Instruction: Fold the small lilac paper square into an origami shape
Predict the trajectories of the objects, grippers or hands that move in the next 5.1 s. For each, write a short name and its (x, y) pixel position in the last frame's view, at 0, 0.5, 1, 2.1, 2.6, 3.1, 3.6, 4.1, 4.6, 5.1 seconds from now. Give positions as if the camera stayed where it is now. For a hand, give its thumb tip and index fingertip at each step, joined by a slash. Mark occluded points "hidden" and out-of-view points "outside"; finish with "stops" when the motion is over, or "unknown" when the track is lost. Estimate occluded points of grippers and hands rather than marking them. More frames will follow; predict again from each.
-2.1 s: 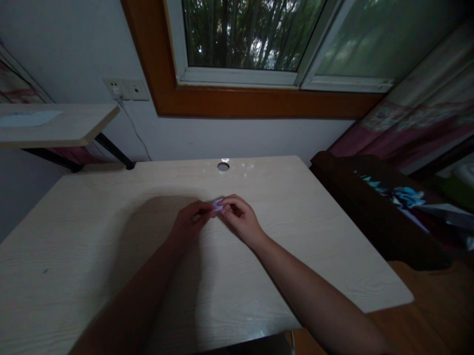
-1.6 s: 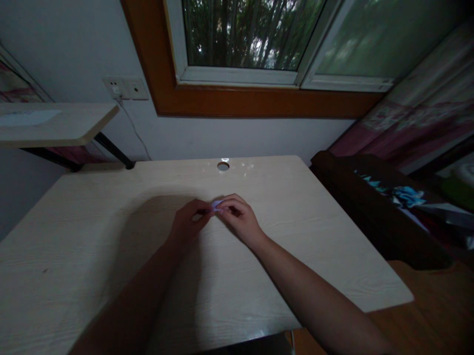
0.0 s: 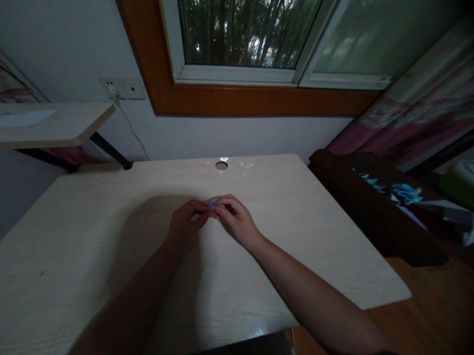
left hand: (210, 213)/(209, 212) (211, 211)/(205, 208) (211, 212)/(203, 207) (213, 214)/(205, 205) (213, 214)/(205, 204) (214, 213)/(206, 202) (214, 215)/(208, 204) stops

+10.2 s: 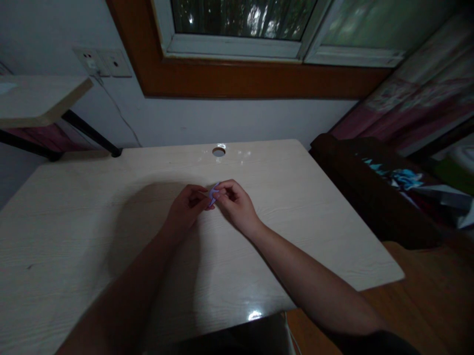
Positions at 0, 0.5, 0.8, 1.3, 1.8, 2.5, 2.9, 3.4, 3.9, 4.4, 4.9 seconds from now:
right hand: (214, 195)/(216, 190) (214, 196)/(217, 191) (213, 197)/(216, 190) (214, 196)/(219, 184) (215, 195)/(222, 181) (214, 195)/(221, 181) (214, 195)/(221, 182) (217, 194)/(223, 183) (215, 194)/(221, 182) stops

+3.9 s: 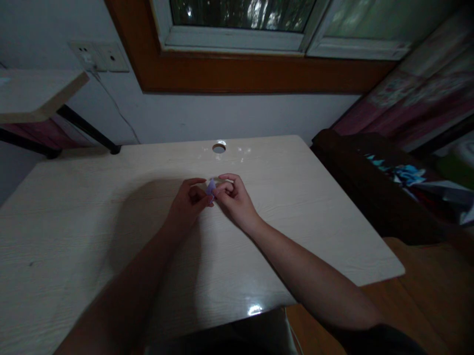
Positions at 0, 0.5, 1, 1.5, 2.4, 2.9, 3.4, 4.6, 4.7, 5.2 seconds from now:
small folded lilac paper: (211, 188) (211, 188) (211, 189) (212, 189) (212, 189) (209, 189) (211, 194) (210, 195) stops

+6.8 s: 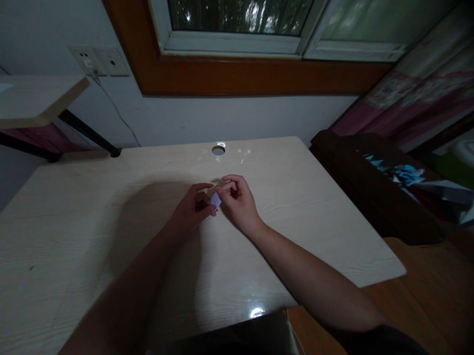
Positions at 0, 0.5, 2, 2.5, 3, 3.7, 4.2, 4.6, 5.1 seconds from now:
small folded lilac paper: (216, 201) (217, 200) (213, 193) (212, 194) (213, 193) (212, 192) (210, 190) (210, 191) (206, 197)
left hand: (216, 209)/(212, 188) (218, 210)/(213, 189) (216, 204)/(208, 185) (214, 202)/(207, 184) (216, 204)/(208, 184) (215, 202)/(206, 183) (213, 201)/(204, 182) (211, 199)/(205, 182) (206, 194)/(202, 183)
right hand: (219, 190)/(224, 180) (222, 188)/(226, 180) (217, 192)/(222, 181) (216, 191)/(222, 181) (217, 191)/(223, 181) (217, 190)/(221, 181) (217, 192)/(221, 182) (216, 193)/(220, 182) (211, 198)/(216, 185)

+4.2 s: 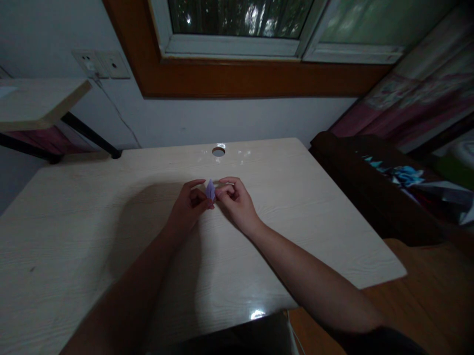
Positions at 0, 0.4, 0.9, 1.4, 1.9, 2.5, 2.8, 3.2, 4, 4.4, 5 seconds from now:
left hand: (214, 202)/(204, 183) (211, 200)/(206, 184) (206, 195)/(202, 184) (204, 196)/(200, 185) (202, 194)/(198, 187) (205, 195)/(202, 191) (203, 195)/(200, 192) (201, 192)/(198, 189) (209, 199)/(208, 193) (208, 199)/(206, 194) (209, 200)/(207, 198)
right hand: (217, 193)/(221, 183) (216, 194)/(221, 183) (211, 199)/(217, 186) (211, 199)/(214, 187) (211, 198)/(215, 187) (212, 198)/(216, 186) (213, 196)/(217, 185) (215, 193)/(220, 183) (218, 192)/(222, 183) (213, 198)/(213, 194) (215, 197)/(213, 196)

